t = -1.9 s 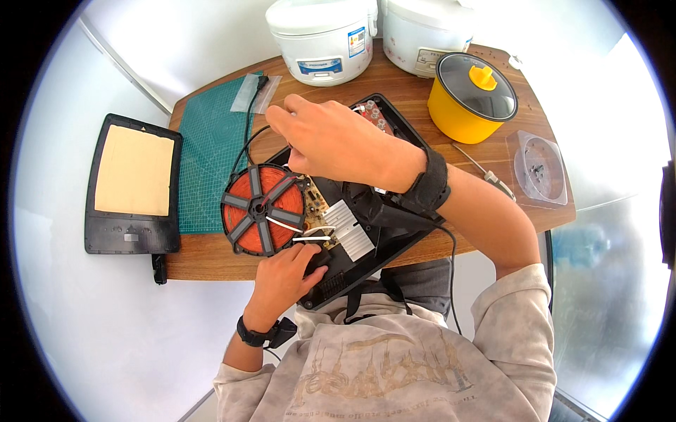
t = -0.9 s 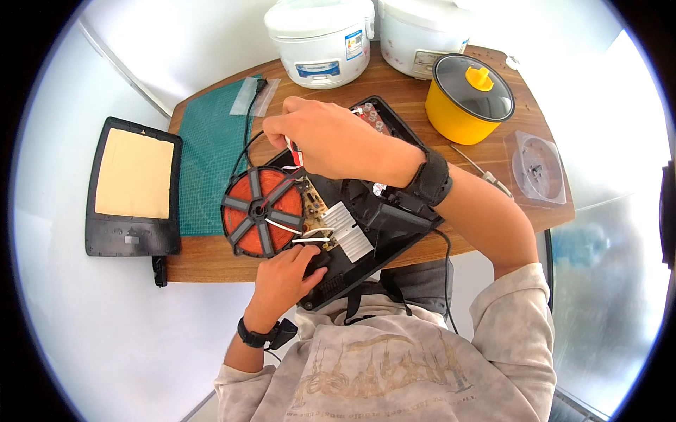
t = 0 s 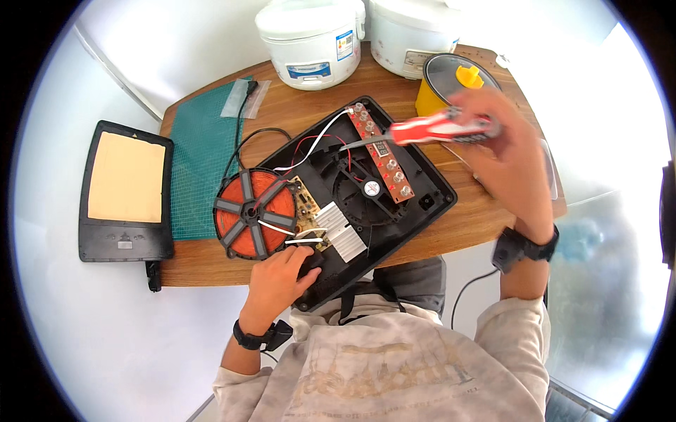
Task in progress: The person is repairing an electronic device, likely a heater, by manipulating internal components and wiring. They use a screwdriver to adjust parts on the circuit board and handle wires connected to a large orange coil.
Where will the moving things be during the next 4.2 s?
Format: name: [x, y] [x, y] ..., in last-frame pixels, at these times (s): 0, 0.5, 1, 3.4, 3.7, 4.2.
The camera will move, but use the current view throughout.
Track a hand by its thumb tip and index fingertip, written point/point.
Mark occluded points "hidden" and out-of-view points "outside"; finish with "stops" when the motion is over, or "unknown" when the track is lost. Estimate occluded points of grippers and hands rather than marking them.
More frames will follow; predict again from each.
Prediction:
stars-and-stripes screwdriver: [428, 131] [492, 189] [475, 188] [471, 185] stops
round orange induction coil: [255, 213] [255, 213] [255, 213] [245, 183] [244, 177] [244, 192]
circuit board with silver heatsink: [319, 223] [319, 223] [319, 223] [320, 197] [321, 194] [318, 208]
left hand: [317, 270]/[309, 255] [313, 269]/[306, 254] [311, 270]/[304, 254] [193, 172]/[211, 173] [189, 164]/[209, 165] [193, 178]/[209, 181]
right hand: [472, 147]/[460, 121] [502, 208]/[513, 196] [484, 206]/[496, 201] [348, 215]/[354, 195] [349, 212]/[355, 189] [343, 233]/[340, 206]

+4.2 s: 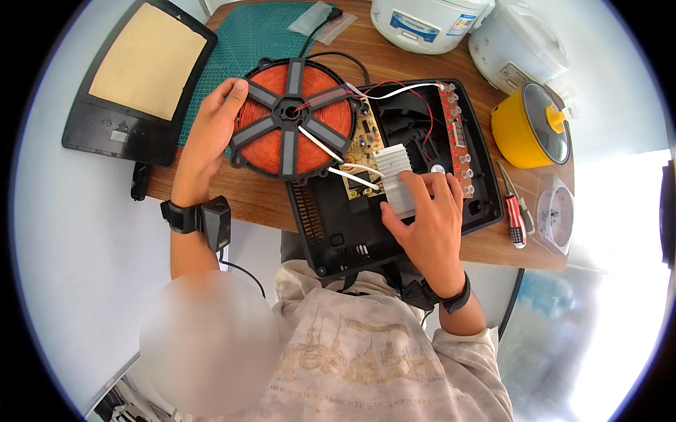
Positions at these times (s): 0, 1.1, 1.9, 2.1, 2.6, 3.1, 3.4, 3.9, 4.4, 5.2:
round orange induction coil: [293, 117] [291, 134] [295, 137] stops
left hand: [242, 77]/[257, 89] [239, 96]/[252, 104] [246, 98]/[257, 108] [250, 105]/[260, 112] [259, 136]/[249, 117] [334, 227]/[333, 206] [333, 230]/[332, 203] [332, 226]/[331, 200] [332, 224]/[330, 200] [339, 226]/[337, 200]
right hand: [391, 205]/[405, 176] [381, 211]/[392, 190] [382, 212]/[388, 194] [382, 213]/[388, 195] [382, 211]/[392, 196] [377, 210]/[390, 198] [381, 219]/[393, 189] [436, 236]/[439, 226] [422, 231]/[424, 222] [426, 233]/[424, 226]

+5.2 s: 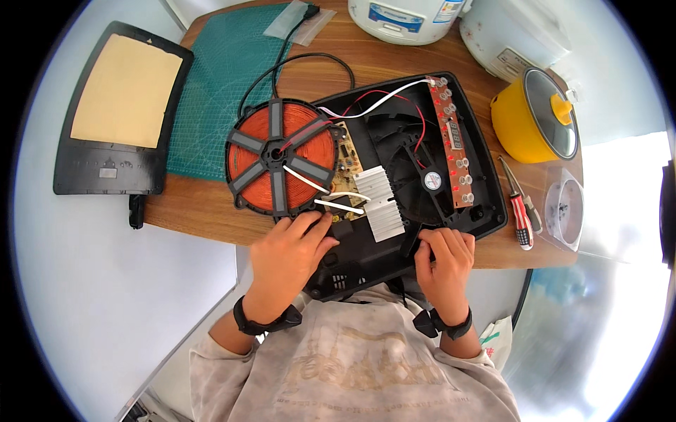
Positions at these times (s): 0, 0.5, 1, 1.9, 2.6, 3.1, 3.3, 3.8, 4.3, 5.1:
stars-and-stripes screwdriver: [520, 211] [520, 211] [520, 211] [520, 211] [520, 211] [520, 211] [520, 211] [520, 211] [517, 210] [498, 229]
left hand: [333, 242]/[328, 216] [336, 244]/[332, 216] [337, 245]/[333, 217] [333, 249]/[331, 218] [334, 247]/[331, 218] [334, 246]/[331, 217] [334, 246]/[330, 218] [329, 244]/[326, 217] [326, 241]/[322, 215] [301, 244]/[298, 221]
right hand: [425, 243]/[423, 237] [417, 243]/[417, 230] [388, 240]/[397, 208] [384, 243]/[387, 213] [383, 242]/[387, 211] [382, 241]/[387, 211] [382, 241]/[387, 211] [388, 243]/[391, 212] [516, 235]/[533, 221] [500, 269]/[516, 243]

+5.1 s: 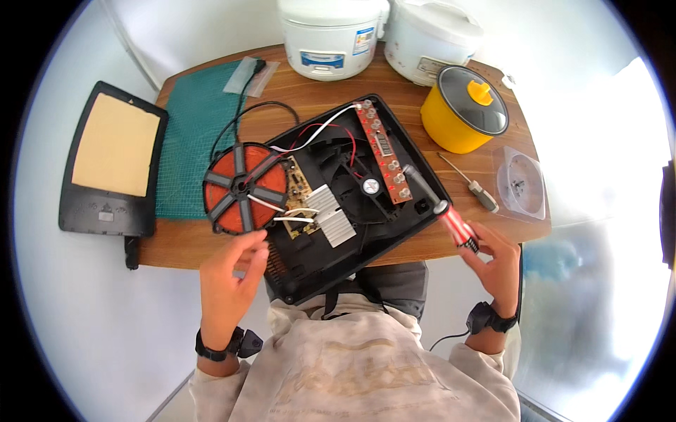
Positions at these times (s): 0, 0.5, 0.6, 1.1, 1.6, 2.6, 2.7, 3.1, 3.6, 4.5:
stars-and-stripes screwdriver: [448, 215] [378, 250] [376, 251] [375, 255] [380, 252] [376, 211] [398, 208] [378, 220] [380, 221] [364, 227]
left hand: [268, 255]/[264, 237] [300, 253]/[287, 224] [298, 250]/[287, 227] [288, 252]/[288, 240] [291, 258]/[291, 249] [279, 230]/[278, 212] [281, 226]/[280, 206] [293, 228]/[295, 211] [290, 219]/[296, 209] [295, 215]/[302, 209]
right hand: [460, 251]/[469, 223] [410, 277]/[408, 241] [408, 277]/[405, 242] [406, 276]/[401, 242] [418, 268]/[414, 236] [407, 238]/[434, 150] [425, 230]/[453, 149] [401, 241]/[408, 183] [399, 240]/[409, 184] [385, 248]/[389, 197]

